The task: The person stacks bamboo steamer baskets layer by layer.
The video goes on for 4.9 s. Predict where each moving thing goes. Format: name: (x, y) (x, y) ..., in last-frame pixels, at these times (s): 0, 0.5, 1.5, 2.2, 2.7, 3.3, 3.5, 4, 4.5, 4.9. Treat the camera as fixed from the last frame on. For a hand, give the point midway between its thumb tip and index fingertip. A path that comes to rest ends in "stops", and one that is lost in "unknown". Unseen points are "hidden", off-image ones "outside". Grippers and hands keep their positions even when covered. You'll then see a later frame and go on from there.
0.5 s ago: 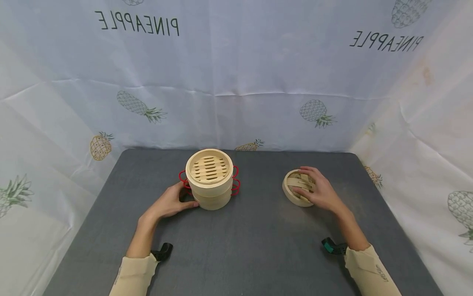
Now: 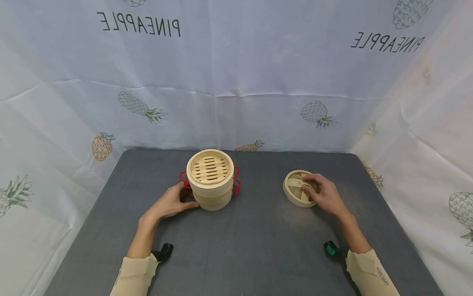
woven bamboo steamer lid: (302, 188) (301, 189) (302, 188) (302, 184) (299, 176) (293, 170) (291, 167) (283, 162) (278, 161) (272, 159)
right hand: (305, 185) (306, 187) (307, 185) (308, 180) (304, 173) (299, 166) (296, 163) (288, 157) (282, 156) (277, 155)

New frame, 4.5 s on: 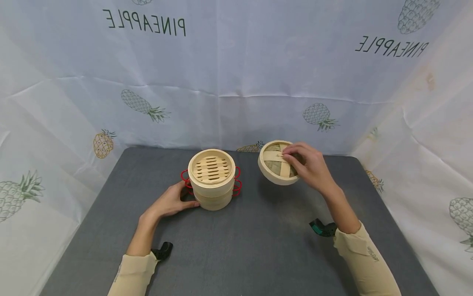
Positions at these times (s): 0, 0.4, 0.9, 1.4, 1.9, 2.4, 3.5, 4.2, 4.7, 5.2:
woven bamboo steamer lid: (280, 162) (275, 160) (268, 159) (257, 159) (248, 159) (241, 159) (220, 162) (210, 162) stops
right hand: (285, 157) (279, 156) (272, 153) (260, 153) (250, 153) (242, 154) (220, 156) (210, 157) stops

